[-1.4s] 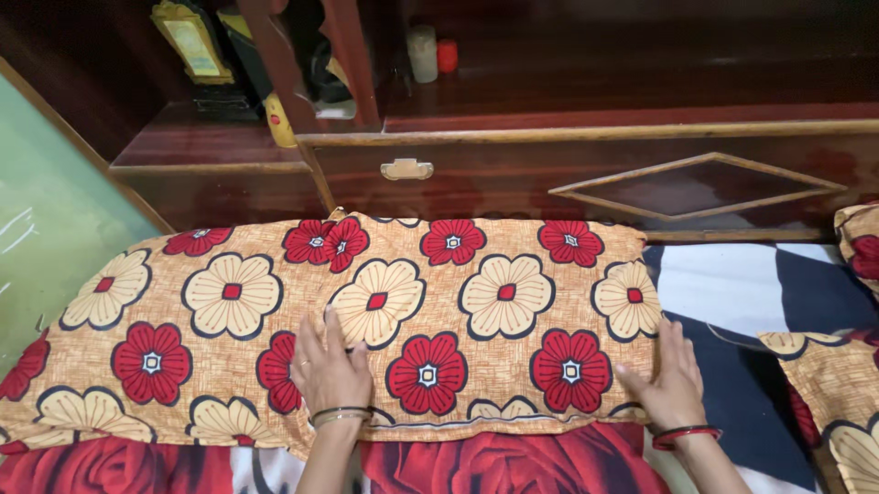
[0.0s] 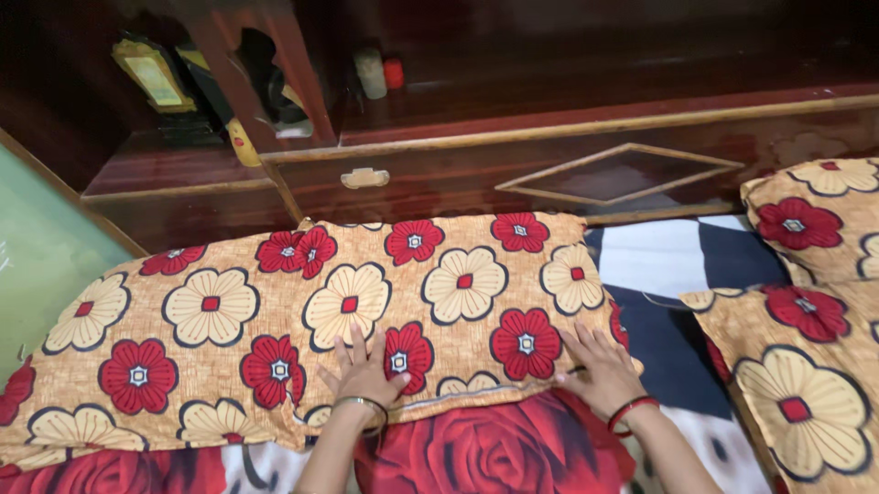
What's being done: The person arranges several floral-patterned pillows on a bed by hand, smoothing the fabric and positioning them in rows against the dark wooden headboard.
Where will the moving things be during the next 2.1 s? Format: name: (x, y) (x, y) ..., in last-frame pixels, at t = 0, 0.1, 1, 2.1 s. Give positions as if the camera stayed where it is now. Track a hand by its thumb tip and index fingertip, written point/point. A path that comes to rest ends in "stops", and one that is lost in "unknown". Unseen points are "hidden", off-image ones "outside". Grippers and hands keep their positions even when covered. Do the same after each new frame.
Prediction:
left hand: (410, 378)/(379, 328) (413, 381)/(381, 331) (738, 429)/(724, 337) (787, 469)/(794, 406)
right hand: (556, 378)/(563, 330) (570, 382)/(575, 337) outside (811, 476)/(849, 410)

